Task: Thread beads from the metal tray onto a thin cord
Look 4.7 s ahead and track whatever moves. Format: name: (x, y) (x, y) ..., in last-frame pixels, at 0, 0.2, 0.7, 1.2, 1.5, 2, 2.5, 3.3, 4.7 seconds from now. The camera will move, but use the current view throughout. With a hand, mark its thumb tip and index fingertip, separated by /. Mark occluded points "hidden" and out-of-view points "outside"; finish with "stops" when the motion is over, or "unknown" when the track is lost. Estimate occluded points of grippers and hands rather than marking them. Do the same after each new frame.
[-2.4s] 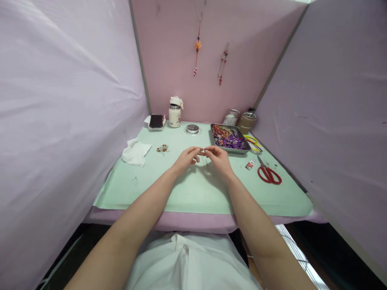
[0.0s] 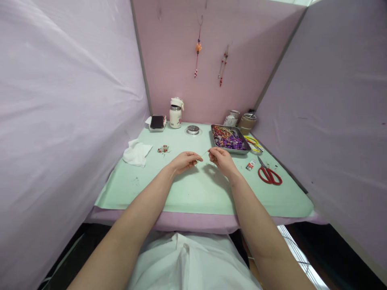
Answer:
thin cord with a small bead: (204, 156) (204, 156) (204, 154) (203, 158) (199, 149) (198, 147) (204, 148) (209, 151) (196, 149)
left hand: (202, 157)/(202, 160) (202, 158)/(201, 160) (199, 157)/(199, 159) (204, 155)/(202, 160) (194, 146)/(192, 150) (187, 141)/(186, 145) (189, 148)/(188, 150) (199, 154)/(200, 156) (185, 144)/(185, 145)
right hand: (211, 149)/(209, 152) (211, 149)/(210, 152) (213, 147)/(212, 150) (204, 154)/(203, 157) (213, 148)/(208, 151) (212, 153)/(212, 150) (230, 145)/(231, 142) (229, 146)/(232, 143) (211, 151)/(209, 156)

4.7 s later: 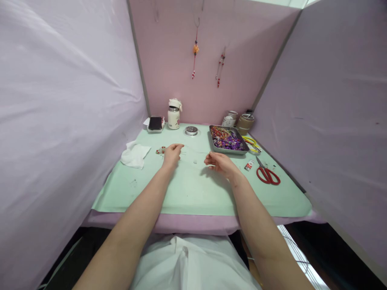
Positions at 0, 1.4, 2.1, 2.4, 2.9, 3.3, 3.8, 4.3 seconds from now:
thin cord with a small bead: (194, 151) (198, 162) (201, 162) (206, 163) (210, 159) (210, 161) (205, 162) (200, 152)
left hand: (183, 145)/(183, 146) (196, 152)/(197, 154) (203, 154)/(207, 162) (201, 161)/(205, 159) (202, 161)/(204, 159) (205, 164)/(207, 166) (203, 163)/(202, 161) (188, 150)/(189, 150)
right hand: (209, 152)/(207, 157) (197, 162)/(199, 166) (202, 158)/(200, 158) (212, 149)/(211, 151) (219, 149)/(221, 157) (205, 155)/(199, 151) (203, 159)/(203, 165) (212, 151)/(210, 157)

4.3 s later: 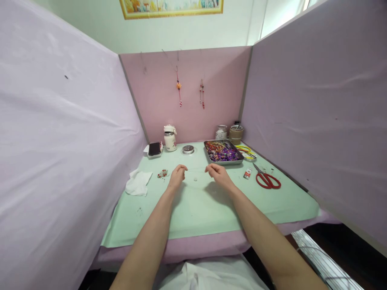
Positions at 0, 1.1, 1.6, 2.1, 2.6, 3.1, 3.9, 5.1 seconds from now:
thin cord with a small bead: (197, 170) (198, 178) (199, 180) (200, 180) (196, 179) stops
left hand: (186, 170)/(187, 170) (198, 177)/(198, 179) (199, 178)/(198, 181) (199, 178)/(199, 180) (196, 177)/(196, 178) (197, 180)/(198, 182) (199, 177)/(202, 177) (198, 175)/(198, 176)
right hand: (207, 167)/(207, 173) (201, 176)/(201, 181) (201, 177)/(201, 181) (201, 178)/(201, 181) (199, 180)/(199, 180) (200, 176)/(199, 177) (199, 176)/(202, 180) (200, 173)/(201, 174)

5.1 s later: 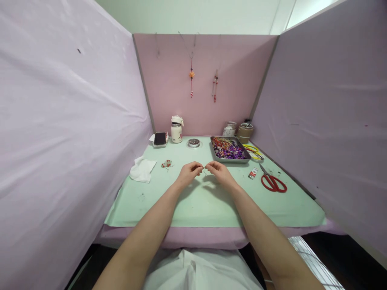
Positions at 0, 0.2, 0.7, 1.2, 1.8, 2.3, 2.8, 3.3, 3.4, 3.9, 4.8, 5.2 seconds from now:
left hand: (203, 168)/(203, 169) (203, 168)/(203, 169) (204, 170)/(205, 171) (201, 166)/(202, 166) (201, 167)/(201, 168) (197, 163)/(196, 164) (197, 163)/(197, 164) (197, 165)/(197, 166) (197, 165)/(197, 167) (197, 166)/(197, 167) (201, 167)/(201, 168) (203, 170)/(205, 171)
right hand: (206, 166)/(206, 168) (205, 168)/(206, 170) (205, 169)/(207, 170) (214, 166)/(212, 163) (196, 176)/(192, 178) (188, 193)/(186, 195) (201, 172)/(203, 177) (205, 170)/(207, 176) (205, 170)/(207, 175) (203, 172)/(205, 176) (201, 168)/(203, 172) (202, 169)/(202, 168)

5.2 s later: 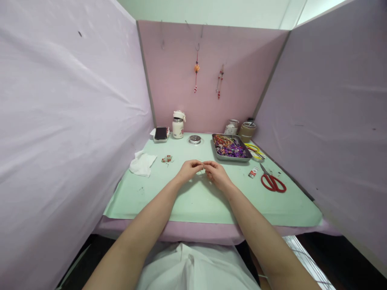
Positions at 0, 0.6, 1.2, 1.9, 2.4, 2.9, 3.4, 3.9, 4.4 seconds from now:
thin cord with a small bead: (203, 168) (207, 171) (210, 171) (207, 168) (206, 168) stops
right hand: (203, 165)/(203, 165) (214, 157)/(216, 158) (220, 155)/(222, 158) (212, 160)/(212, 158) (208, 159)/(205, 165) (206, 164)/(207, 166) (207, 164)/(208, 163) (206, 164)/(208, 167) (205, 165)/(205, 165)

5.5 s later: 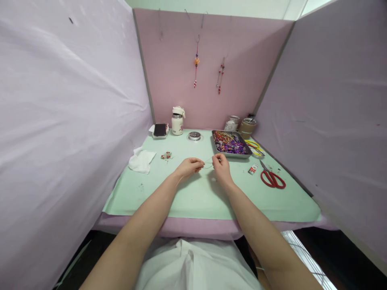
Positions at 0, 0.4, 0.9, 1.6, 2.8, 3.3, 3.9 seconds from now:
thin cord with a small bead: (207, 164) (207, 165) (206, 165) (200, 163) (205, 164) (206, 170) (205, 165)
left hand: (205, 164)/(204, 164) (203, 160)/(204, 163) (204, 163)/(202, 165) (198, 160)/(197, 161) (204, 162)/(206, 163) (205, 166)/(208, 167) (203, 162)/(205, 163)

